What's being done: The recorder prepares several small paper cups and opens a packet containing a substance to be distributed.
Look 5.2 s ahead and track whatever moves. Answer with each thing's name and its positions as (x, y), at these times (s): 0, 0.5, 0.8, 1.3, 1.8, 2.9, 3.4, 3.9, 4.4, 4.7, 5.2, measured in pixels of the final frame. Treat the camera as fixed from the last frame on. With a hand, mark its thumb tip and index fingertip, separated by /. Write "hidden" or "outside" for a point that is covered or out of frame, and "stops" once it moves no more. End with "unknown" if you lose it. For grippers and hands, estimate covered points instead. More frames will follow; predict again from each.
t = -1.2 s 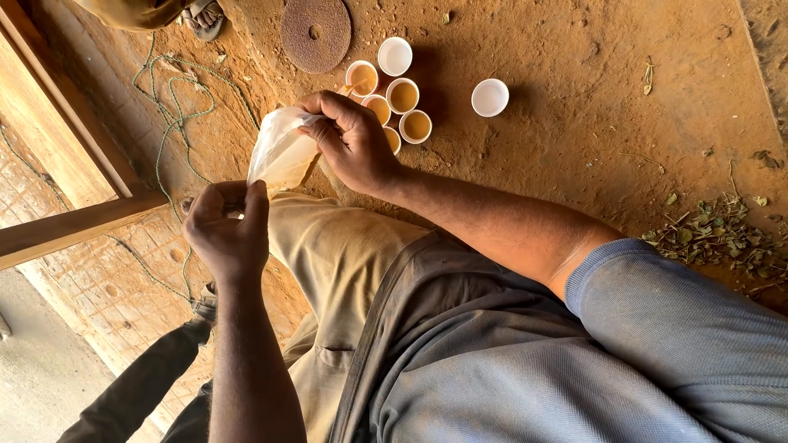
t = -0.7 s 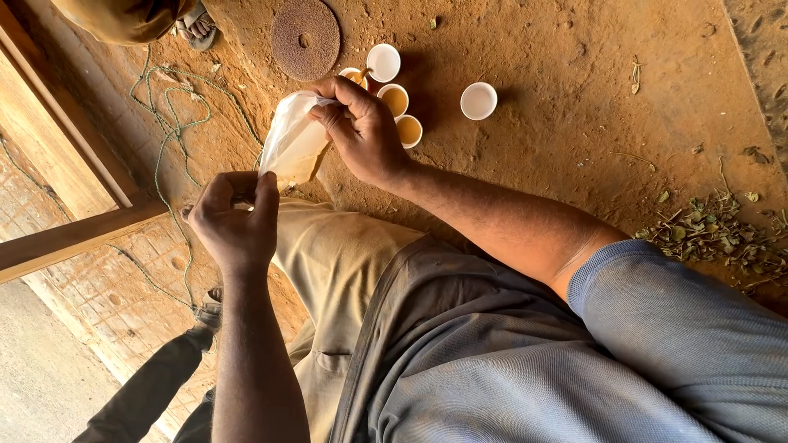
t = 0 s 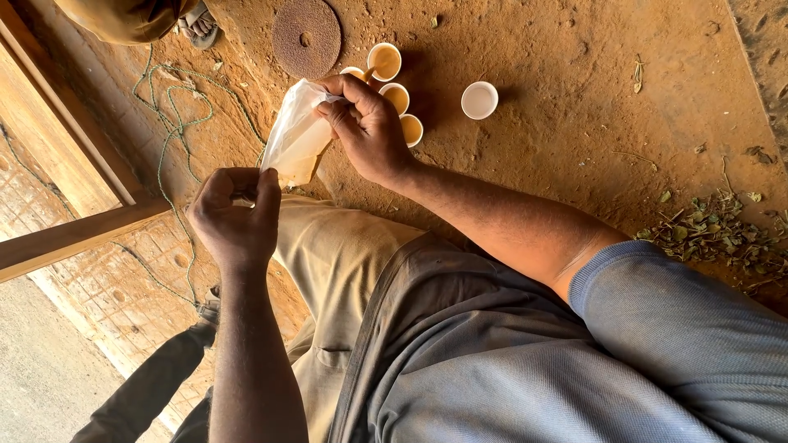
clear plastic packet of tea: (297, 135) (299, 138) (281, 187) (258, 290) (265, 317) (263, 344) (259, 344) (235, 358) (233, 358) (244, 338) (271, 274)
stack of red and white paper cups: (479, 100) (479, 100) (479, 100) (479, 100) (447, 67) (446, 76) (429, 92) (412, 29) outside (431, 35) (431, 35)
left hand: (268, 172)/(261, 180) (270, 173)/(262, 177) (265, 196)/(255, 196) (271, 273)/(251, 252) (275, 313)/(253, 291) (269, 342)/(249, 332) (270, 345)/(244, 329) (240, 343)/(212, 335) (235, 342)/(210, 334) (256, 330)/(224, 305) (294, 259)/(271, 240)
right hand: (324, 105)/(318, 95) (325, 110)/(319, 101) (288, 173)/(278, 172) (300, 254)/(267, 238) (460, 97)/(445, 42) (454, 93)/(455, 70) (448, 87)/(447, 75) (433, 25)/(439, 17) outside (337, 207)/(315, 179) (275, 279)/(224, 283)

